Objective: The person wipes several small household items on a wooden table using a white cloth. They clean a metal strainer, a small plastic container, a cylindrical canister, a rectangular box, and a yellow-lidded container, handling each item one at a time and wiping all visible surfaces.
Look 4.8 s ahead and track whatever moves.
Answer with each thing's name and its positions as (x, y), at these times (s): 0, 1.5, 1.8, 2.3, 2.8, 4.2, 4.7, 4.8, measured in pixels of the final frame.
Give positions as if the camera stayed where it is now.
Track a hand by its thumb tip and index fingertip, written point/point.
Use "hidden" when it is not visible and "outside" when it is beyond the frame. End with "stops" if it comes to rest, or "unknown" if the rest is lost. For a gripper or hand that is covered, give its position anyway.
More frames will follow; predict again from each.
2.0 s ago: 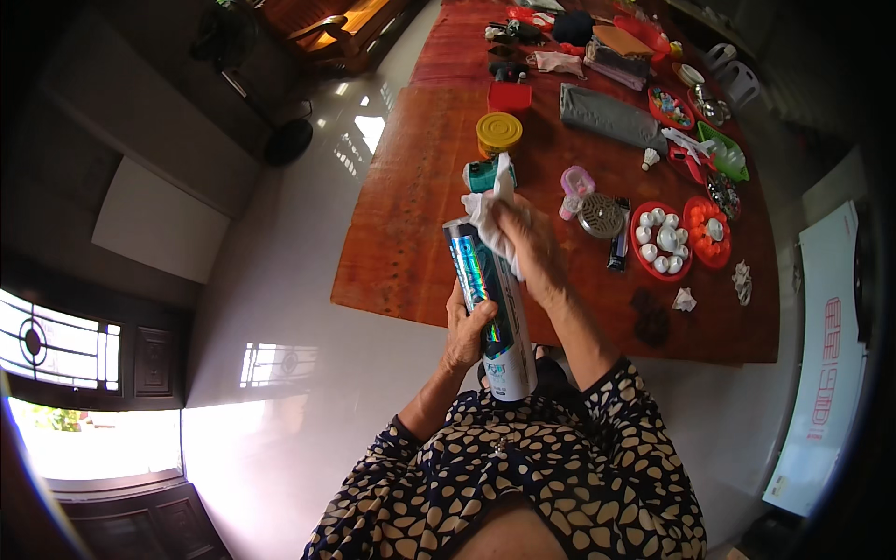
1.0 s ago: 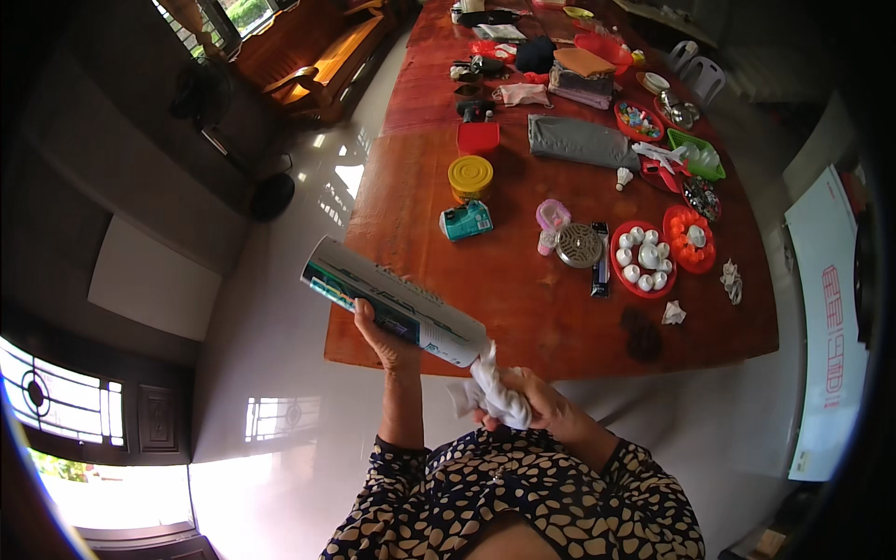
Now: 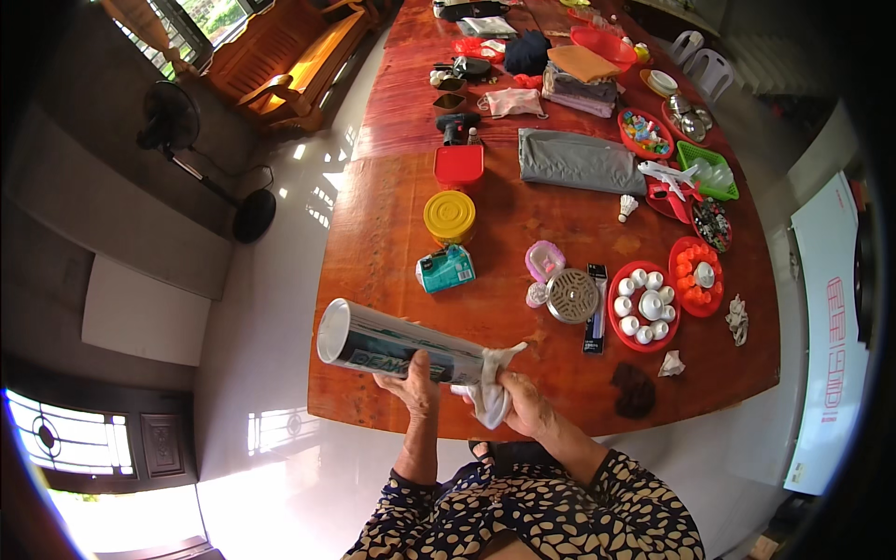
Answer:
tall white and teal cylindrical canister: (403, 350) (477, 320) (519, 338) (535, 371) (506, 320) (468, 324) (427, 327) (421, 339)
white wiping cloth: (491, 385) (541, 308) (553, 281) (557, 318) (540, 330) (526, 331) (455, 400) (449, 391)
left hand: (420, 350)/(393, 326) (497, 342)/(460, 292) (543, 370)/(513, 305) (539, 404)/(534, 345) (536, 350)/(503, 298) (464, 317)/(440, 293) (404, 314)/(417, 294) (399, 323)/(409, 297)
right hand: (500, 365)/(475, 369) (549, 302)/(528, 299) (560, 273)/(541, 266) (566, 305)/(550, 303) (540, 309)/(519, 311) (524, 348)/(523, 311) (459, 402)/(449, 379) (445, 395)/(433, 370)

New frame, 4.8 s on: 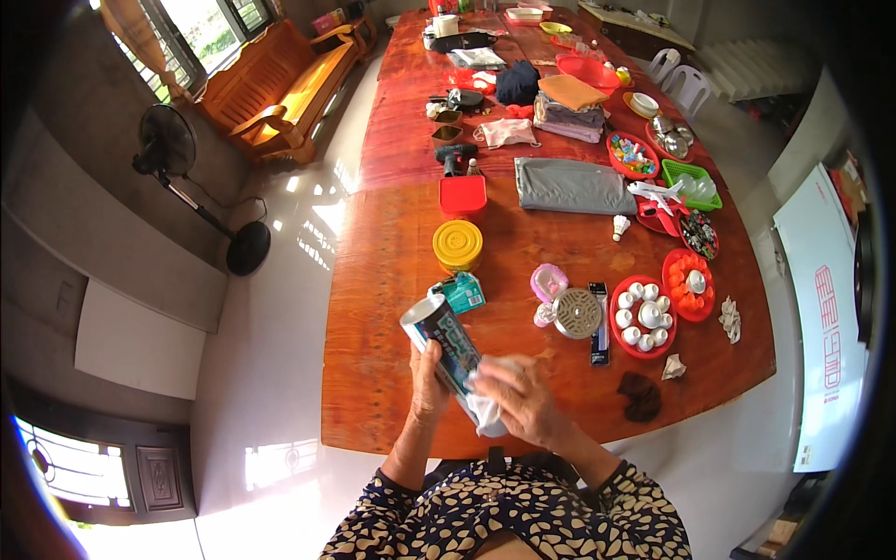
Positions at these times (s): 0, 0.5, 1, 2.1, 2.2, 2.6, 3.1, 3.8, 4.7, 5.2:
tall white and teal cylindrical canister: (454, 358) (375, 374) (367, 379) (397, 444) (403, 449) (404, 455) (403, 463) (405, 426) (391, 414) (395, 402)
white wiping cloth: (489, 403) (417, 425) (416, 428) (447, 412) (451, 426) (454, 436) (450, 447) (404, 422) (470, 426) (506, 405)
left hand: (434, 344)/(438, 320) (342, 348)/(379, 325) (336, 349)/(377, 323) (431, 453)/(433, 381) (442, 460)/(442, 392) (445, 468)/(448, 409) (444, 473)/(449, 416) (404, 376)/(426, 358) (371, 368)/(406, 346) (450, 384)/(401, 329)
right hand: (483, 409)/(474, 384) (419, 432)/(404, 419) (437, 428)/(426, 399) (455, 415)/(441, 380) (452, 431)/(432, 396) (457, 434)/(445, 410) (459, 444)/(445, 414) (419, 413)/(406, 397) (466, 416)/(454, 391) (499, 407)/(484, 389)

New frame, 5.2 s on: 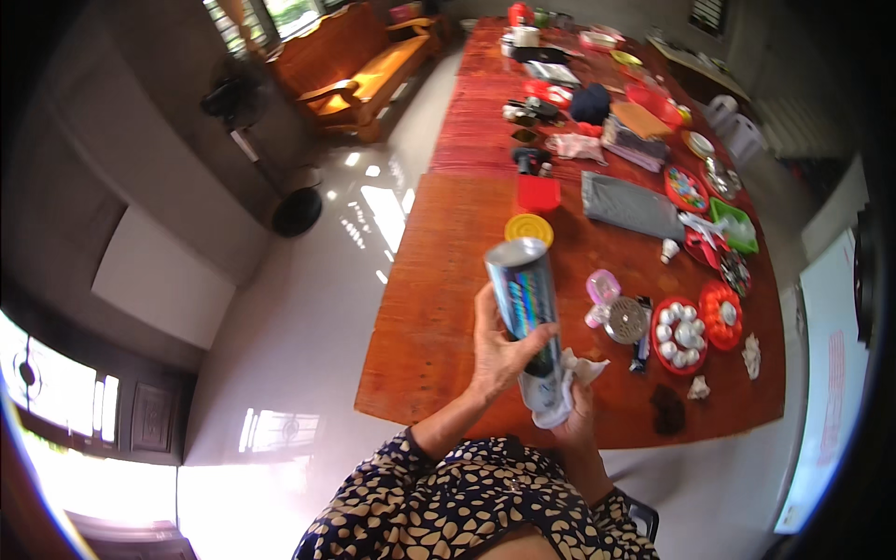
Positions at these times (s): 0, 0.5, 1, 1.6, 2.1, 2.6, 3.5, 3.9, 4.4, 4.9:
tall white and teal cylindrical canister: (532, 328) (559, 314) (538, 287) (547, 298) (585, 277) (595, 285) stops
white wiping cloth: (577, 375) (579, 340) (589, 349) (573, 384) (604, 386) (606, 385) (590, 404) (597, 360) (542, 356) (526, 347)
teal green tissue pack: (517, 282) (517, 282) (517, 282) (517, 282) (517, 282) (517, 282) (519, 317) (530, 332) (551, 329) (547, 342)
left hand: (557, 332)/(512, 280) (565, 333)/(542, 296) (542, 314)/(521, 282) (557, 314)/(534, 294) (596, 296)/(576, 274) (597, 309)/(580, 276) (505, 329)/(495, 313) (524, 344)/(524, 336) (534, 352)/(546, 348) (533, 360)/(540, 336)
right hand: (572, 376)/(558, 359) (575, 329)/(559, 324) (584, 340)/(569, 338) (573, 386)/(574, 369) (610, 383)/(606, 370) (612, 383)/(608, 370) (596, 402)/(593, 389) (600, 362)/(596, 343) (549, 361)/(545, 335) (534, 357)/(528, 327)

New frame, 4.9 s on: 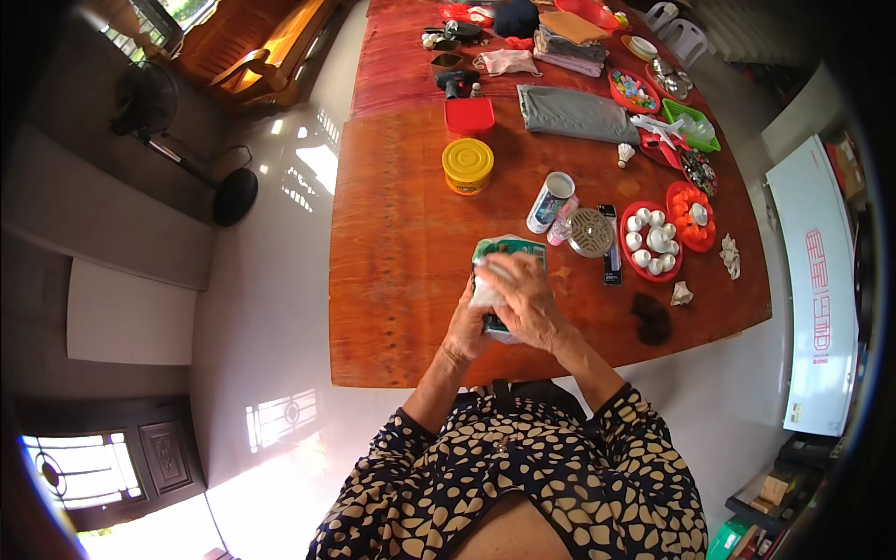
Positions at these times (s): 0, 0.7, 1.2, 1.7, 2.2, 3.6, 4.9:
white wiping cloth: (486, 288) (463, 259) (486, 259) (469, 314) (497, 263) (509, 286) (502, 252)
teal green tissue pack: (510, 277) (470, 274) (486, 290) (490, 268) (479, 286) (478, 248) (477, 308)
left hand: (498, 300)/(501, 271) (441, 267)/(468, 254) (449, 269)/(480, 260) (452, 267)/(483, 267) (457, 274)/(474, 262) (441, 278)/(436, 251) (451, 294)/(464, 275)
right hand: (497, 297)/(483, 266) (477, 272)/(473, 235) (495, 283)/(486, 244) (477, 321)/(462, 300) (517, 272)/(510, 243) (498, 291)/(503, 261) (512, 256)/(506, 224)

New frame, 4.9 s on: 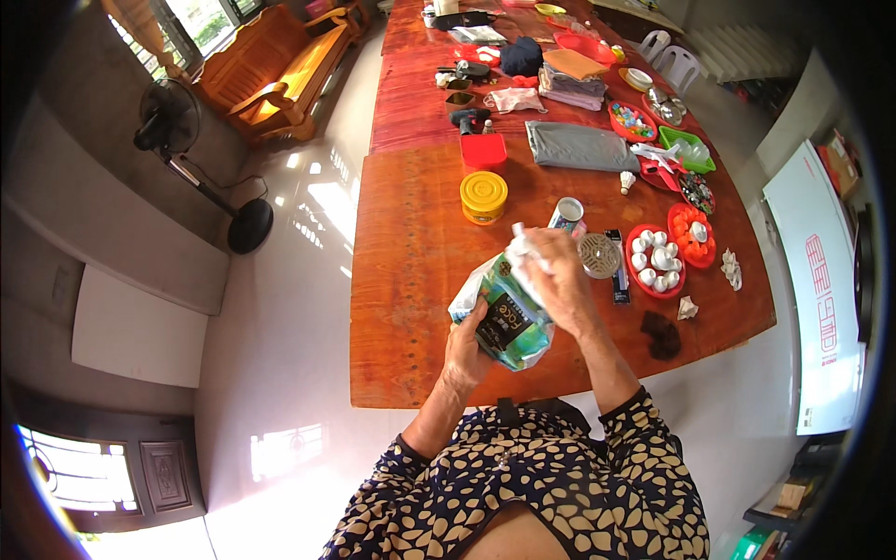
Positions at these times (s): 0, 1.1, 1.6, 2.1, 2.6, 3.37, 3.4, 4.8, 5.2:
white wiping cloth: (525, 259) (514, 377) (513, 367) (498, 307) (490, 351) (536, 303) (538, 300) (540, 308) (484, 319)
teal green tissue pack: (504, 311) (490, 313) (482, 298) (482, 303) (478, 288) (499, 324) (499, 323) (483, 301) (462, 285)
left hand: (480, 301)/(489, 285) (467, 294)/(482, 285) (452, 284)/(470, 274) (479, 291)/(477, 279) (465, 283)/(466, 277) (512, 314)/(500, 287) (512, 314)/(501, 286) (492, 295)/(477, 278) (465, 282)/(457, 274)
right hand: (533, 263)/(528, 235) (519, 375)/(503, 364) (519, 363)/(503, 350) (514, 321)/(493, 289) (503, 350)/(490, 330) (528, 289)/(521, 284) (531, 284)/(524, 278) (536, 292)/(531, 263) (498, 320)/(490, 287)

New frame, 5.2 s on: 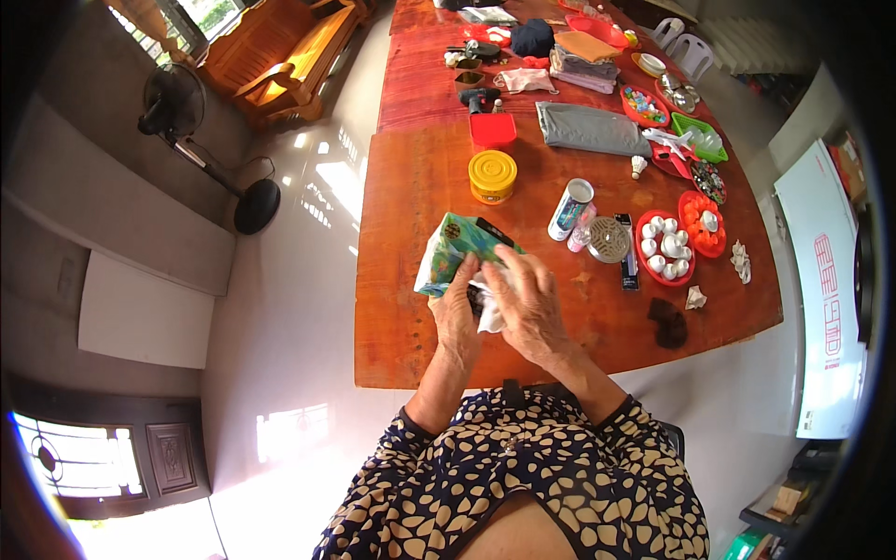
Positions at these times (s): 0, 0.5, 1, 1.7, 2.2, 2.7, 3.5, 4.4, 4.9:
white wiping cloth: (489, 300) (546, 309) (562, 303) (567, 324) (529, 322) (447, 319) (398, 327) (420, 272) (421, 245)
teal green tissue pack: (466, 263) (480, 276) (506, 271) (515, 273) (528, 248) stops
left hand: (470, 261)/(462, 253) (475, 267)/(477, 259) (505, 270)/(500, 260) (517, 273)/(506, 269) (530, 249)/(487, 245) (394, 333)/(382, 328) (308, 360)/(313, 358) (300, 260)/(304, 263) (356, 202)/(360, 206)
right hand: (503, 300)/(495, 266) (530, 286)/(525, 276) (544, 291)/(541, 286) (558, 313)/(558, 305) (528, 323)/(532, 299) (448, 332)/(448, 309) (399, 341)/(399, 314) (415, 278)/(426, 267) (418, 253)/(436, 240)

